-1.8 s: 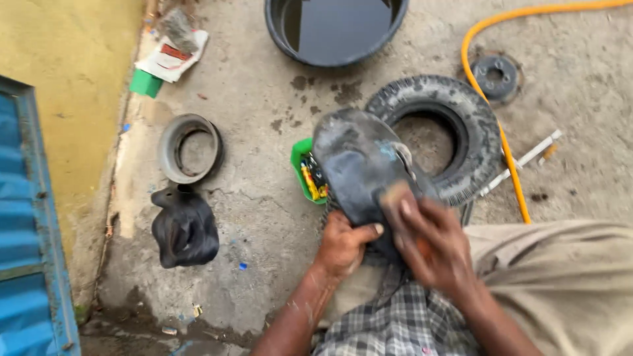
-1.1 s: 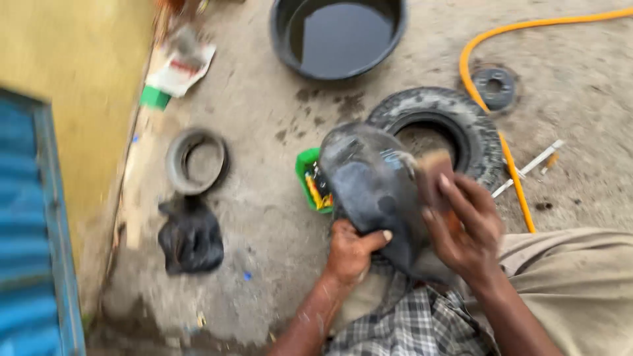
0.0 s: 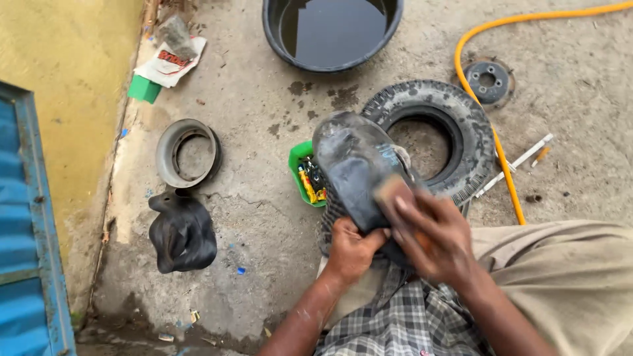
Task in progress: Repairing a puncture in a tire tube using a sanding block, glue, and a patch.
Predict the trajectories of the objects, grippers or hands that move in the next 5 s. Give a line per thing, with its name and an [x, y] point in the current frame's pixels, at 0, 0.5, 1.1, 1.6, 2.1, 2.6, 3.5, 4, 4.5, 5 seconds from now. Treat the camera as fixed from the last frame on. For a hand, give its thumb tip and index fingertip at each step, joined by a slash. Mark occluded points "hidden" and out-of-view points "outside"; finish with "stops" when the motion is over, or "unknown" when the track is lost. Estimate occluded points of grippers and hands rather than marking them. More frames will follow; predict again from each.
black rubber inner tube with blue lettering: [363, 178] [360, 179] [370, 193] [368, 192] [364, 186] [360, 188] [363, 185] [366, 188] [370, 195] [375, 179]
brown sanding block: [401, 208] [394, 190] [424, 177] [427, 198] [408, 219] [402, 223] [401, 207] [410, 190] [425, 173] [421, 211]
left hand: [386, 231]/[391, 223] [387, 233]/[394, 228] [384, 236]/[385, 210] [377, 237]/[378, 213] [380, 241]/[382, 220] [379, 242]/[381, 218] [384, 242]/[388, 226] [388, 231]/[388, 221] [384, 233]/[383, 218] [389, 232]/[391, 220]
right hand: [398, 238]/[400, 206] [391, 213]/[398, 180] [408, 197]/[421, 164] [423, 211]/[433, 183] [420, 231]/[426, 202] [405, 243]/[411, 211] [403, 231]/[408, 199] [412, 213]/[419, 184] [405, 196]/[419, 158] [423, 225]/[437, 191]

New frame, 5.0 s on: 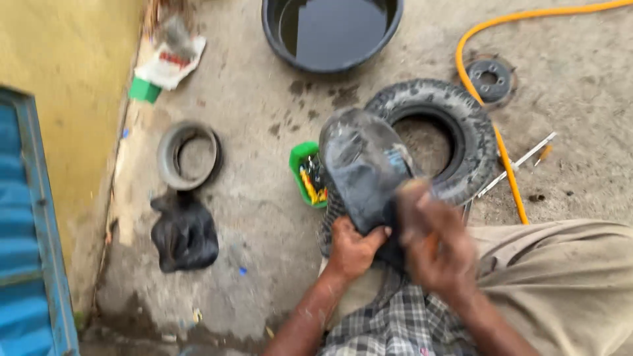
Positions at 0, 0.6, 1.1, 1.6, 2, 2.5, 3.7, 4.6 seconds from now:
black rubber inner tube with blue lettering: [370, 180] [355, 181] [360, 193] [369, 194] [368, 196] [363, 185] [367, 187] [366, 191]
brown sanding block: [416, 213] [394, 190] [412, 180] [422, 208] [425, 187] [406, 214] [429, 193] [424, 212]
left hand: [385, 234]/[387, 221] [381, 233]/[386, 228] [380, 234]/[384, 226] [376, 237]/[376, 212] [377, 239]/[377, 218] [377, 237]/[376, 216] [385, 240]/[379, 208] [383, 237]/[379, 209]
right hand: [418, 226]/[432, 192] [387, 213]/[393, 181] [393, 203]/[407, 169] [420, 222]/[427, 190] [420, 207]/[428, 176] [411, 229]/[417, 199] [421, 213]/[435, 183] [420, 226]/[432, 193]

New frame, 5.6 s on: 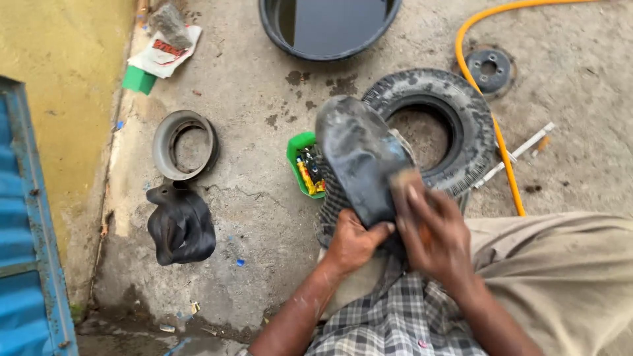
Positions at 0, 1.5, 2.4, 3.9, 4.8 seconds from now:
black rubber inner tube with blue lettering: [364, 166] [367, 170] [366, 167] [372, 190] [375, 180]
brown sanding block: [410, 203] [422, 207] [405, 219] [433, 174] [429, 196]
left hand: [393, 230]/[397, 219] [390, 230]/[393, 219] [389, 230]/[393, 223] [381, 239]/[382, 212] [384, 236]/[385, 204]
right hand: [405, 228]/[416, 195] [414, 220]/[428, 189] [393, 239]/[400, 207] [421, 198]/[431, 166] [431, 209]/[442, 180]

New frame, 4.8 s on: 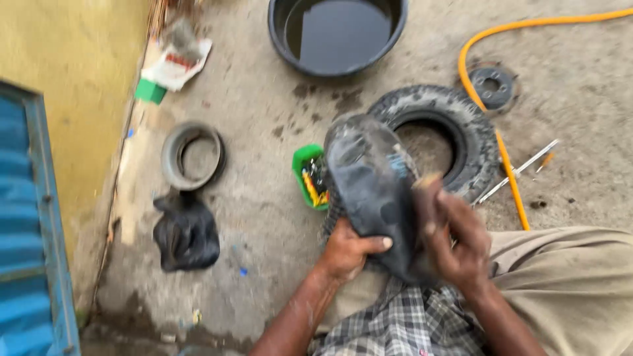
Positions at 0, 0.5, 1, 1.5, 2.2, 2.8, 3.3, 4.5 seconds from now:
black rubber inner tube with blue lettering: [376, 192] [373, 192] [364, 180] [375, 186] [380, 183] [376, 180] [371, 187] [367, 192]
brown sanding block: [429, 208] [416, 227] [409, 209] [423, 177] [446, 212] [418, 230] [419, 239] [416, 242]
left hand: [385, 247]/[386, 216] [390, 247]/[392, 227] [393, 245]/[397, 238] [396, 243]/[398, 234] [362, 221]/[378, 213] [367, 219]/[395, 216] [386, 225]/[400, 219] [379, 225]/[399, 217]
right hand: [432, 221]/[442, 192] [417, 238]/[429, 208] [405, 232]/[411, 198] [408, 202]/[426, 170] [454, 231]/[468, 195] [411, 251]/[427, 213] [404, 259]/[415, 224] [402, 261]/[413, 225]

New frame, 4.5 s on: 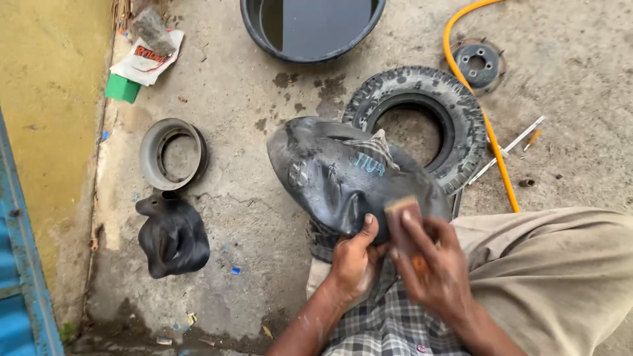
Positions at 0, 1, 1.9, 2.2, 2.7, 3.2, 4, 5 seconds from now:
brown sanding block: [407, 229] [402, 211] [381, 217] [422, 202] [402, 229] [391, 211] [393, 221] [419, 185]
left hand: [369, 213]/[390, 204] [375, 244]/[370, 224] [371, 244]/[365, 216] [371, 243]/[366, 222] [376, 241]/[376, 221] [374, 237]/[379, 226] [377, 237]/[382, 227] [373, 239]/[371, 223]
right hand: [393, 249]/[403, 213] [404, 232]/[410, 196] [387, 246]/[383, 215] [411, 225]/[420, 192] [410, 239]/[417, 203] [383, 242]/[388, 209] [383, 244]/[388, 210] [410, 200]/[420, 167]

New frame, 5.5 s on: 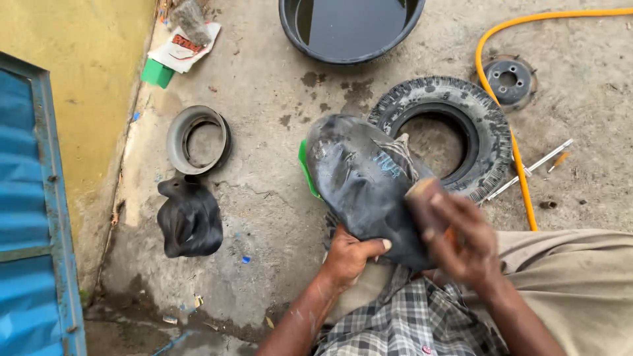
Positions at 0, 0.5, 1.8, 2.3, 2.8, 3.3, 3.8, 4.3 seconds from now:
brown sanding block: [430, 210] [411, 216] [421, 229] [410, 212] [402, 180] [421, 171] [443, 184] [429, 223]
left hand: [385, 245]/[384, 227] [382, 244]/[380, 225] [391, 251]/[386, 216] [397, 252]/[394, 221] [399, 249]/[394, 218] [399, 253]/[394, 218] [397, 249]/[395, 213] [404, 244]/[404, 226]
right hand: [429, 223]/[439, 188] [410, 239]/[414, 207] [425, 244]/[430, 211] [408, 239]/[412, 205] [404, 208]/[406, 175] [412, 199]/[421, 165] [438, 209]/[451, 177] [428, 241]/[440, 208]

